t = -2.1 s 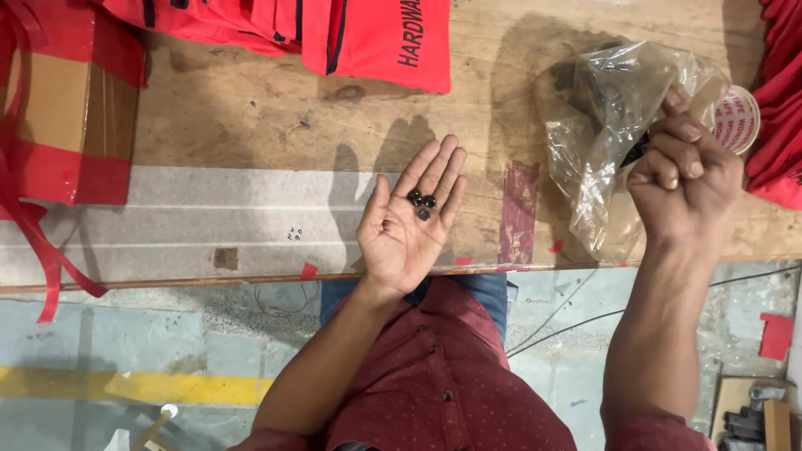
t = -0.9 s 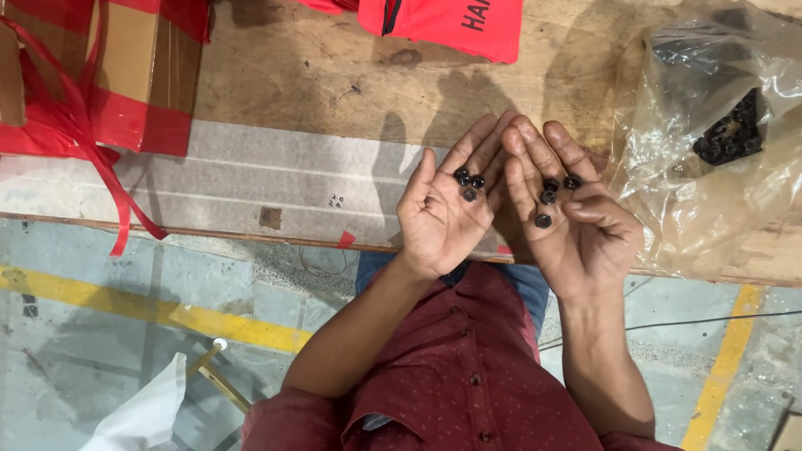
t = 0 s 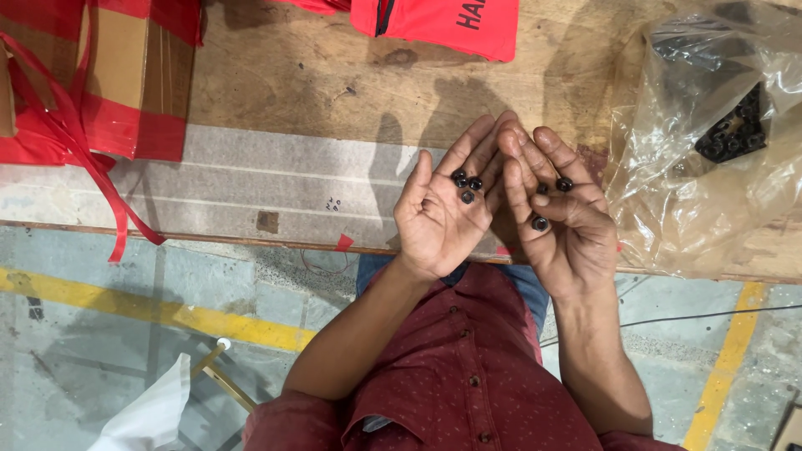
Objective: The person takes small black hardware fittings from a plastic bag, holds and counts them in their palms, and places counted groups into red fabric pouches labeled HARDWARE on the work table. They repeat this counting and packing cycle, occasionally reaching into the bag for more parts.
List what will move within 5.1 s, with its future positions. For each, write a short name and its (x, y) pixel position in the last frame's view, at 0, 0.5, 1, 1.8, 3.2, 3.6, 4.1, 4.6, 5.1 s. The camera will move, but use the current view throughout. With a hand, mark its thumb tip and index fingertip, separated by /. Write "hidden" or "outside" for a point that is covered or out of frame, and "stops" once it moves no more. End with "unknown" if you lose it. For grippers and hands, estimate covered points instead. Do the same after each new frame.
red HARDWARE pouch: (441, 24) (441, 24) (441, 24) (441, 24) (441, 24) (441, 24) outside (475, 66) (486, 162)
bunch of small black fittings: (466, 184) (468, 185) (469, 184) (468, 188) (490, 192) (511, 189) (538, 185) (579, 209) (641, 180)
left hand: (424, 150)/(489, 118) (424, 150)/(489, 118) (417, 148)/(489, 113) (448, 183)/(491, 115) (455, 158)/(515, 118) (562, 168)/(582, 138) outside unknown
right hand: (538, 206)/(538, 135) (603, 168)/(548, 134) (644, 160)/(558, 134) (645, 160)/(562, 136) (608, 170)/(574, 143) (566, 169)/(519, 143) (571, 155)/(533, 144) (623, 184)/(579, 166) (712, 140)/(682, 147)

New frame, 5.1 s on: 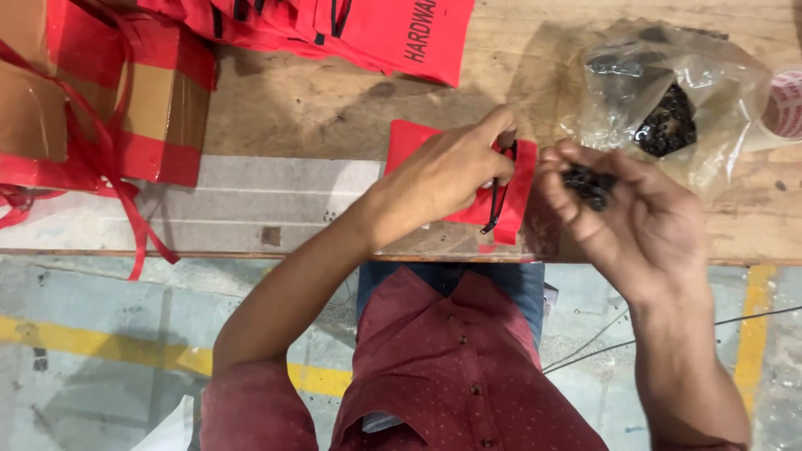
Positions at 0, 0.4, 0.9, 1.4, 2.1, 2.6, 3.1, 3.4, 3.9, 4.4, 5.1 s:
clear plastic bag of black fittings: (658, 115) (658, 115) (658, 115) (658, 115) (658, 115) (658, 115) (658, 115) (658, 115) (673, 119) (679, 91) (719, 93)
red HARDWARE pouch: (457, 179) (448, 173) (439, 172) (427, 143) outside outside outside outside stops
bunch of small black fittings: (586, 187) (527, 179) (499, 177) hidden hidden hidden hidden hidden hidden hidden hidden
left hand: (493, 177)/(502, 167) (482, 175)/(490, 167) (478, 176)/(482, 165) (420, 135)/(412, 134) (481, 188)/(498, 171) (453, 187)/(458, 170) (450, 195)/(454, 175) (441, 193)/(445, 176) (440, 202)/(446, 186) stops
right hand: (635, 150)/(611, 156) (559, 141)/(527, 152) (537, 100)/(468, 144) (557, 166)/(551, 120) outside outside outside outside (642, 136)/(642, 68) (705, 32)/outside (795, 41)/(795, 48)

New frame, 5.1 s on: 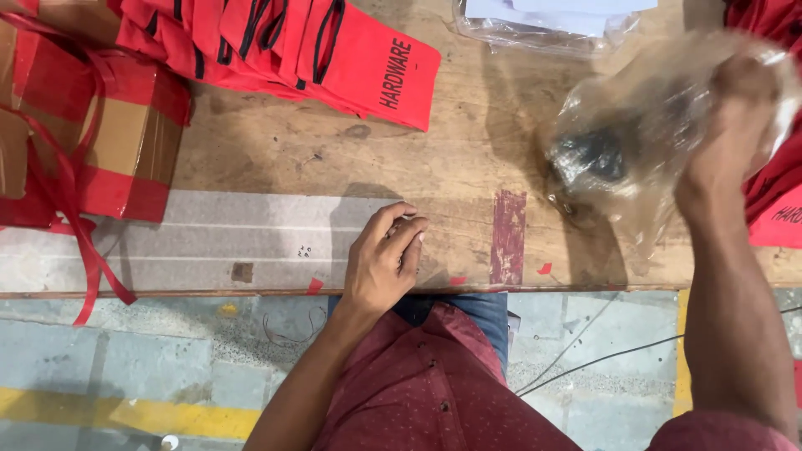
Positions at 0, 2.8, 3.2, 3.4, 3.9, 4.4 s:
clear plastic bag of black fittings: (645, 138) (609, 179) stops
bunch of small black fittings: hidden hidden hidden hidden (442, 228) (425, 215)
left hand: (419, 235)/(426, 221) (429, 265)/(436, 245) (451, 237)/(460, 219) (429, 212)/(470, 197) (401, 204)/(441, 175) (381, 190)/(430, 165)

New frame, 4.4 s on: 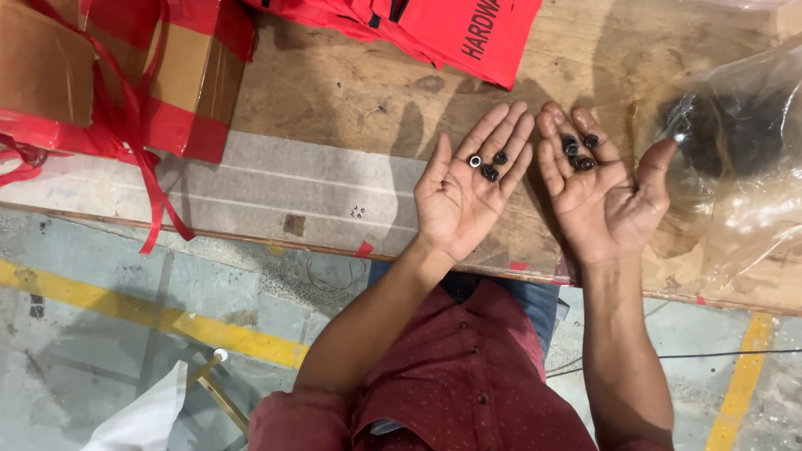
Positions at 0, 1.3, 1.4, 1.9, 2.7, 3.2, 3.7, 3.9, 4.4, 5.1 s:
clear plastic bag of black fittings: (733, 157) (771, 152) (756, 153) (729, 157) stops
bunch of small black fittings: (489, 165) (495, 173) (490, 175) (476, 178) (488, 179) stops
bunch of small black fittings: (579, 152) hidden hidden (622, 229) (592, 168) (588, 173) (591, 177) stops
left hand: (443, 130)/(505, 105) (464, 142)/(511, 115) (460, 144)/(506, 115) (487, 165)/(498, 120) (479, 198)/(503, 120) (481, 196)/(507, 121) (479, 196)/(508, 122) (478, 193)/(507, 122) (431, 147)/(503, 118) (425, 148)/(500, 120)
right hand: (681, 140)/(583, 119) outside outside (649, 218)/(645, 192) (589, 186)/(593, 115) (592, 185)/(595, 119) (619, 189)/(597, 122) (637, 183)/(597, 124) (702, 153)/(601, 128) (707, 158)/(604, 128)

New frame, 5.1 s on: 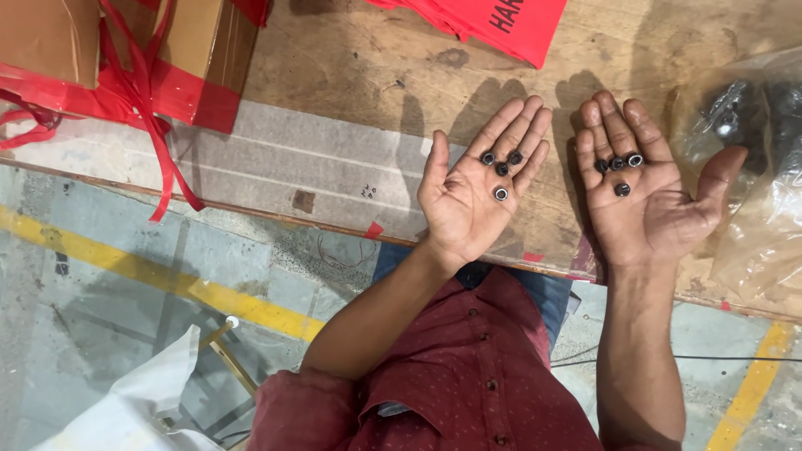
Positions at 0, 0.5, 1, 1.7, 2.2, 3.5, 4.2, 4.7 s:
red HARDWARE pouch: (501, 25) (501, 25) (501, 25) (501, 25) outside (569, 122) (567, 120) (643, 87)
bunch of small black fittings: (501, 169) (499, 168) (520, 171) (559, 178) (589, 184) (669, 141) (637, 121) hidden
left hand: (437, 128)/(519, 99) (435, 127)/(517, 98) (481, 124)/(531, 99) (626, 119)/(640, 92) outside (559, 116)/(600, 118) (628, 126)/(618, 100) (577, 89)/(613, 68)
right hand: (746, 148)/(634, 112) (741, 148)/(628, 116) (634, 171)/(560, 96) (638, 152)/(597, 130) (639, 160)/(599, 144) (716, 105)/(664, 100) (743, 6)/(609, 83) outside

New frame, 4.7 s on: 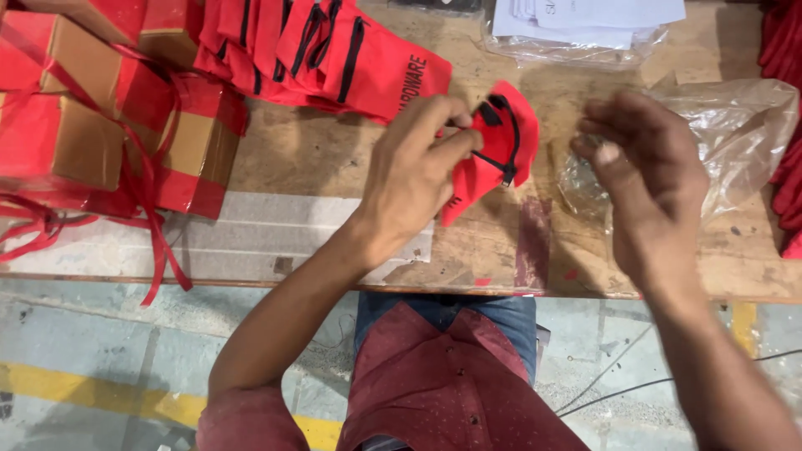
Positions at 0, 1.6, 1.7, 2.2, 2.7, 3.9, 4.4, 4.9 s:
clear plastic bag of black fittings: (695, 144) (695, 144) (695, 144) (695, 144) (645, 161) hidden hidden (637, 139)
red HARDWARE pouch: (489, 150) outside outside hidden hidden hidden hidden hidden
left hand: (462, 161)/(476, 146) (466, 253)/(477, 240) (473, 254)/(481, 238) (470, 264)/(484, 238) (472, 262)/(486, 244) (481, 253)/(488, 235) (493, 265)/(496, 250) (485, 258)/(493, 243)
right hand: (582, 163)/(584, 112) outside outside outside (687, 211)/(655, 197) unknown

